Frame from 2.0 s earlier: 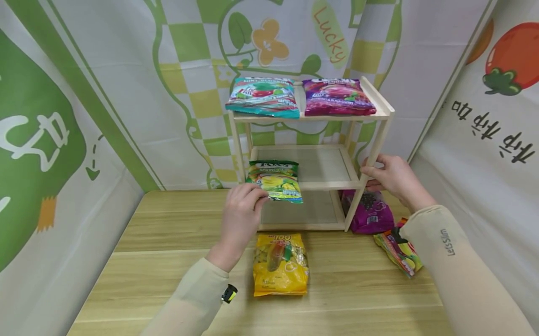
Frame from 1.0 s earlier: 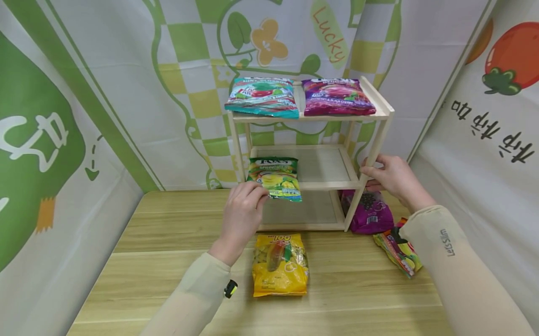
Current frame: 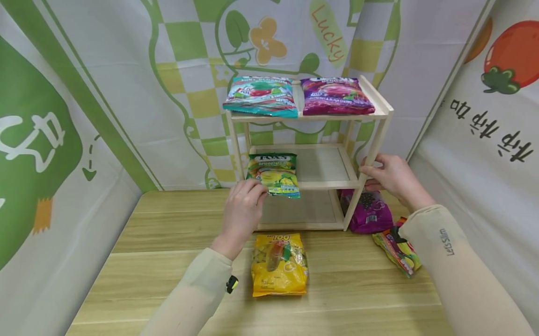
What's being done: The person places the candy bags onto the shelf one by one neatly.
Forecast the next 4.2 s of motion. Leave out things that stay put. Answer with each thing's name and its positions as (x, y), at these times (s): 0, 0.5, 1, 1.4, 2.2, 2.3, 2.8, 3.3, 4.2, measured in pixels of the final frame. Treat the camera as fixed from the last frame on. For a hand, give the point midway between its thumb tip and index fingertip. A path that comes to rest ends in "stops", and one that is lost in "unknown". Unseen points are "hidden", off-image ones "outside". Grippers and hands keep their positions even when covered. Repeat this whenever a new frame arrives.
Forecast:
green Fox's candy bag: (274, 175) (273, 172) (273, 170) (273, 169) (273, 167) (273, 166) stops

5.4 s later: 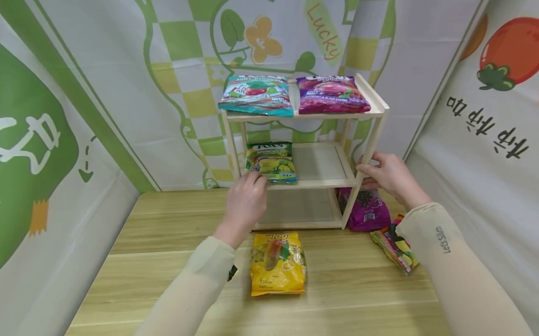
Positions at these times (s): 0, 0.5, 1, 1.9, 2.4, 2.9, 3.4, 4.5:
left hand: (258, 180) (247, 174) (232, 165) (233, 170) stops
right hand: (348, 164) (348, 164) (348, 164) (347, 164) (347, 164) (352, 166) (371, 181) (399, 218)

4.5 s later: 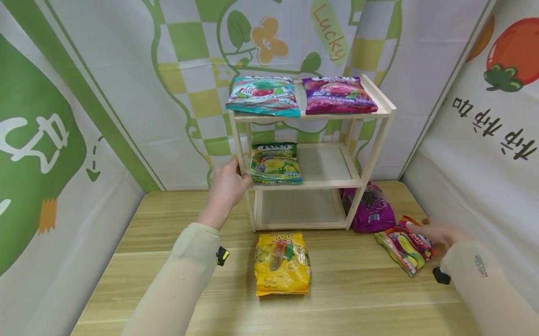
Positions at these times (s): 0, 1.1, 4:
right hand: (404, 219) (410, 241) (408, 252)

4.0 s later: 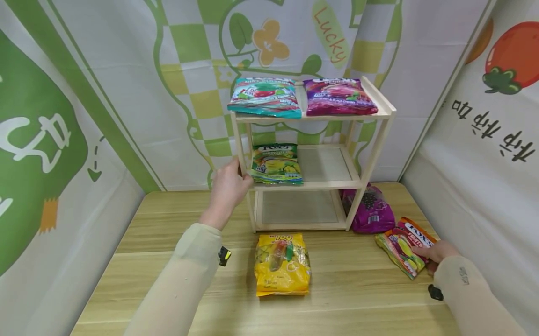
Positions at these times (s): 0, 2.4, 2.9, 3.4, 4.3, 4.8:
orange-red Fox's Fruits candy bag: (408, 247) hidden hidden (416, 224) (403, 215) (399, 214)

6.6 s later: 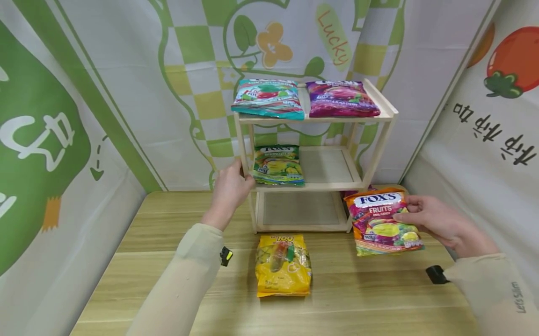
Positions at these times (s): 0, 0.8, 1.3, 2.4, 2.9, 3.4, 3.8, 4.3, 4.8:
orange-red Fox's Fruits candy bag: (383, 220) (372, 214) (365, 208) (342, 202) (335, 198) (334, 195) (332, 192) (331, 190) (330, 187)
right hand: (385, 205) (375, 201) (367, 196) (345, 193) (340, 188) (340, 184) (342, 180) stops

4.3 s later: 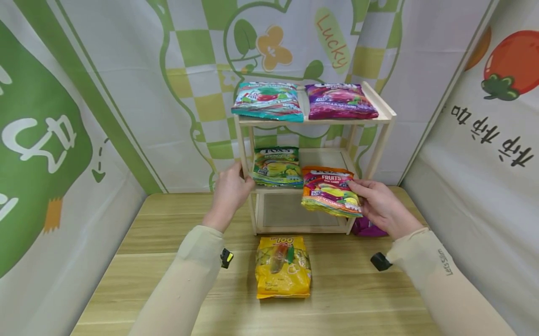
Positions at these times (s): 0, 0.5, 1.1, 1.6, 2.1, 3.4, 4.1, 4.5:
orange-red Fox's Fruits candy bag: (330, 191) (329, 189) (326, 184) (325, 182) (325, 180) (325, 177) stops
right hand: (341, 180) (340, 179) (341, 176) (340, 175) (334, 177) (324, 186) (322, 187) (320, 188)

